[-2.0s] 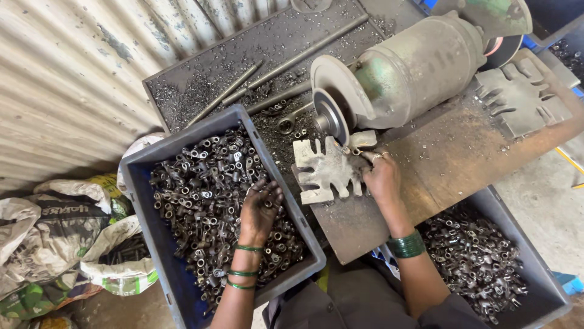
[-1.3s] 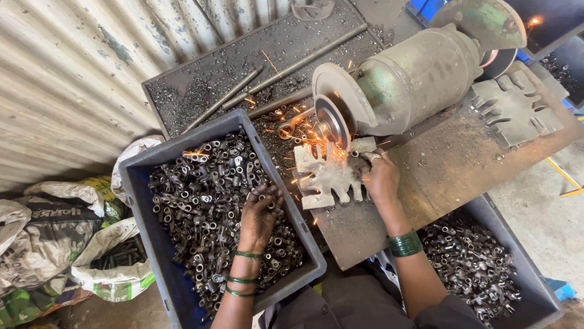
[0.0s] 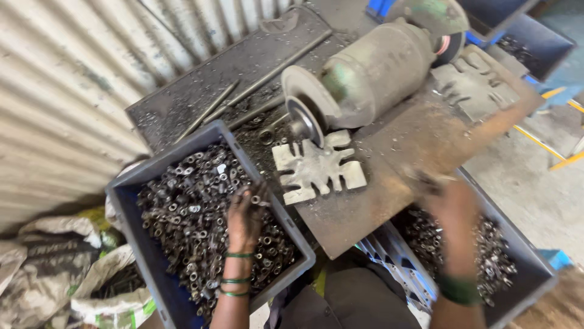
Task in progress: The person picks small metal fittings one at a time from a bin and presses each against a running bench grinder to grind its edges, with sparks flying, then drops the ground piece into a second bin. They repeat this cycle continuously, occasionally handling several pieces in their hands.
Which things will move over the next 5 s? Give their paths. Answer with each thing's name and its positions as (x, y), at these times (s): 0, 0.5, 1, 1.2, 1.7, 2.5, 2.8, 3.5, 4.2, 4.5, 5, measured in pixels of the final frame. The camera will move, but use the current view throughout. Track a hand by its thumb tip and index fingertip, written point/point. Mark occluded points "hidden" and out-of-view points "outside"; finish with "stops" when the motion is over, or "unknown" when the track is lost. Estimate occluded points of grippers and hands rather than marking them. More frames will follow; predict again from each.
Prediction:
small metal fitting: (258, 200) (337, 185) (333, 148) (332, 146) (330, 143) (335, 153) (412, 174) hidden hidden hidden hidden
small metal fitting: hidden hidden hidden hidden hidden (254, 180) (257, 187) (287, 208) (326, 195) (333, 161) (331, 148)
handful of metal fittings: (250, 203) (286, 196) (183, 189) (182, 193) (173, 187) (244, 191) (248, 199) (269, 213) (293, 200) (270, 194) (262, 195)
left hand: (250, 191)/(255, 184) (297, 195)/(290, 182) (200, 177)/(189, 175) (195, 181)/(188, 177) (175, 178)/(178, 175) (229, 184)/(239, 184) (243, 188)/(246, 184) (278, 209)/(273, 197) (306, 203)/(300, 197) (282, 190)/(276, 187) (268, 186)/(267, 186)
right hand: (416, 197)/(425, 188) (340, 195)/(331, 177) (343, 159)/(345, 150) (343, 152)/(344, 143) (343, 151)/(344, 140) (344, 167)/(342, 159) (420, 196)/(425, 178) (366, 233)/(379, 197) (333, 191)/(330, 180) (334, 171)/(341, 156) (340, 161)/(340, 150)

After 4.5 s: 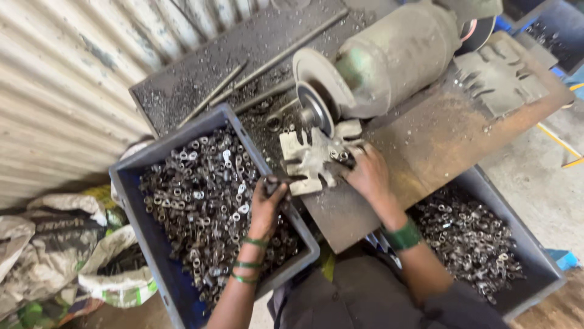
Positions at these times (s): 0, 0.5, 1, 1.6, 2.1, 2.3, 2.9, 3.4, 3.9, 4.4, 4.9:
small metal fitting: (339, 155) (337, 141) (333, 135) (335, 139) (344, 148) (364, 165) hidden hidden hidden hidden hidden
small metal fitting: hidden hidden hidden hidden hidden hidden (322, 207) (338, 147) (334, 136) (342, 135) (343, 142)
handful of metal fittings: (272, 187) (264, 188) (259, 181) (255, 183) (260, 185) (255, 190) hidden hidden hidden hidden hidden
handful of metal fittings: hidden hidden hidden hidden hidden hidden hidden hidden (192, 171) (204, 171) (214, 173)
left hand: (284, 184)/(278, 181) (269, 180)/(268, 179) (258, 178)/(261, 166) (264, 182)/(261, 167) (270, 185)/(266, 173) (270, 189)/(267, 177) (304, 222)/(319, 208) (221, 167)/(187, 155) (207, 166)/(192, 157) (221, 165)/(204, 158) (233, 167)/(213, 159)
right hand: (339, 166)/(347, 151) (346, 155)/(346, 144) (351, 145)/(348, 133) (344, 151)/(349, 140) (347, 162)/(350, 154) (372, 180)/(373, 169) (314, 220)/(315, 204) (352, 158)/(351, 145) (350, 143)/(349, 132) (350, 144)/(347, 133) (338, 150)/(348, 143)

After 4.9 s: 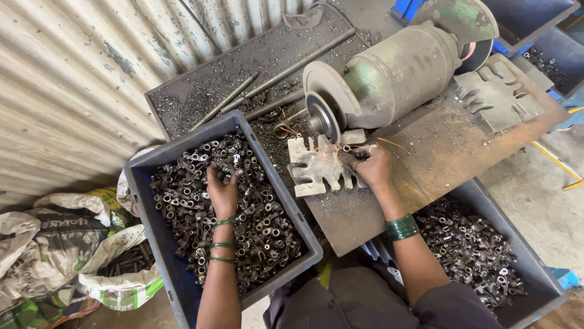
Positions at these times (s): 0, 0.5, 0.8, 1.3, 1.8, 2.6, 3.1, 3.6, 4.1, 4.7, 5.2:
small metal fitting: (349, 148) (339, 147) (343, 146) (406, 168) hidden hidden hidden hidden hidden hidden hidden
small metal fitting: hidden hidden hidden hidden hidden (342, 218) (359, 151) (341, 148) (338, 143) (336, 142) (349, 149)
handful of metal fittings: (224, 172) (228, 169) (232, 168) (296, 195) (302, 192) (330, 218) hidden hidden hidden hidden hidden
handful of metal fittings: hidden hidden hidden hidden hidden hidden hidden (174, 181) (175, 205) (271, 233) (275, 231)
left hand: (243, 167)/(224, 159) (248, 166)/(231, 156) (252, 167)/(236, 158) (309, 204)/(296, 181) (312, 195)/(305, 178) (344, 214)/(343, 204) (195, 171)/(152, 159) (187, 172)/(178, 174) (160, 186)/(163, 191) (270, 223)/(272, 213) (270, 217)/(277, 212)
right hand: (344, 156)/(354, 149) (348, 154)/(351, 147) (342, 153)/(353, 148) (405, 179)/(402, 157) (367, 177)/(365, 155) (343, 230)/(343, 210) (368, 160)/(370, 150) (347, 159)/(349, 148) (350, 149)/(351, 139) (346, 149)/(350, 138) (346, 157)/(352, 153)

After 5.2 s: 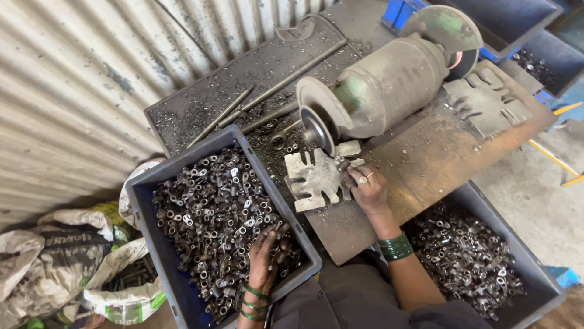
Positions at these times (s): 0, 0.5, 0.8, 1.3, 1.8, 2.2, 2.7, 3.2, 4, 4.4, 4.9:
small metal fitting: hidden (289, 251) (320, 209) (341, 158) (336, 155) (335, 154) (343, 164) hidden hidden hidden hidden
small metal fitting: hidden hidden hidden hidden hidden hidden (294, 229) (340, 239) (340, 157) stops
handful of metal fittings: (276, 247) (281, 257) (288, 244) (289, 247) (297, 243) (298, 243) (292, 245) hidden hidden hidden hidden
left hand: (271, 233)/(278, 228) (276, 230)/(292, 244) (273, 223)/(294, 230) (268, 234)/(293, 238) (300, 241)/(305, 238) (302, 241)/(304, 236) (298, 242)/(285, 222) (322, 256)/(333, 232) (270, 227)/(257, 218) (275, 229)/(259, 221) (270, 228)/(259, 221)
right hand: (343, 172)/(348, 169) (337, 251)/(327, 228) (341, 218)/(327, 201) (353, 167)/(351, 156) (348, 159)/(348, 150) (350, 160)/(346, 149) (344, 175)/(350, 168) (356, 249)/(344, 228) (355, 165)/(351, 154) (353, 165)/(352, 153) (348, 166)/(350, 155)

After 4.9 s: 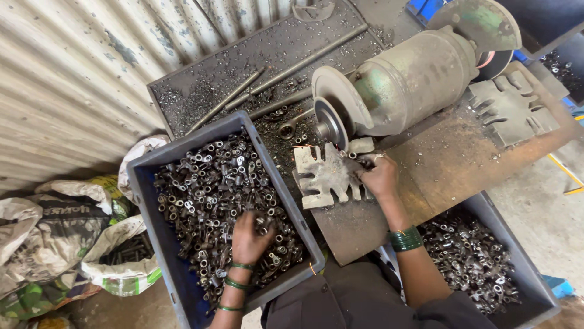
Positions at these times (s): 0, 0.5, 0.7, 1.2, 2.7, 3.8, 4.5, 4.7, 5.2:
small metal fitting: (348, 154) (365, 181) hidden hidden hidden hidden hidden hidden hidden
small metal fitting: hidden hidden (300, 230) (322, 211) (348, 158) hidden hidden hidden hidden
small metal fitting: hidden hidden hidden hidden (286, 229) (299, 239) (350, 159) stops
handful of metal fittings: (262, 225) (275, 239) (287, 240) (296, 237) (287, 239) (286, 247) (298, 242) stops
left hand: (272, 223)/(261, 215) (268, 227)/(274, 216) (285, 229)/(290, 220) (299, 228)/(305, 218) (290, 232)/(287, 222) (287, 231)/(296, 228) (307, 238)/(309, 233) (307, 242)/(303, 226) (310, 247)/(306, 232)
right hand: (358, 165)/(361, 155) (366, 187)/(375, 183) (447, 213)/(460, 212) (333, 220)/(328, 205) (353, 168)/(360, 158) (301, 251)/(301, 231) (359, 166)/(361, 154) (359, 162)/(360, 150) (349, 166)/(357, 159)

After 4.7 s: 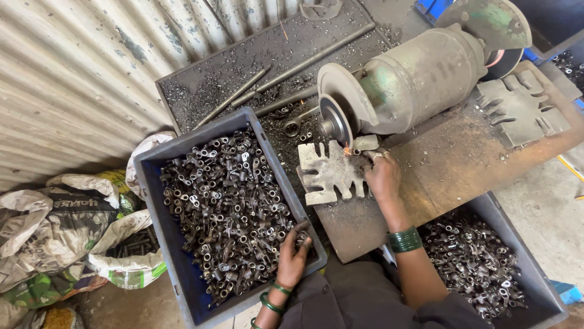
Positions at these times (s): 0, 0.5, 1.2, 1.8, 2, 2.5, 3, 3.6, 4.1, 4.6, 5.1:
small metal fitting: hidden hidden (340, 231) (365, 161) (363, 159) (352, 153) (349, 151) (416, 181) hidden hidden hidden
small metal fitting: hidden hidden hidden hidden hidden hidden hidden (240, 184) (321, 221) (370, 174) (356, 163)
handful of metal fittings: (300, 238) (297, 241) (320, 226) hidden hidden hidden hidden hidden hidden hidden hidden
handful of metal fittings: hidden hidden hidden hidden hidden (188, 165) (193, 162) (250, 210) (304, 227) (285, 237) (288, 236)
left hand: (310, 239)/(306, 223) (313, 244)/(309, 229) (338, 223)/(333, 221) (219, 157)/(185, 141) (211, 158)/(193, 141) (204, 156)/(183, 146) (200, 152)/(187, 144) (241, 191)/(251, 186) (318, 231)/(312, 207) (274, 217)/(279, 219) (277, 219)/(284, 215)
right hand: (363, 160)/(364, 147) (353, 163)/(362, 157) (366, 242)/(364, 215) (380, 172)/(375, 156) (368, 167)/(369, 155) (363, 157)/(365, 146) (360, 159)/(363, 149) (416, 199)/(419, 179) (343, 224)/(336, 210) (361, 183)/(372, 171) (367, 173)/(367, 161)

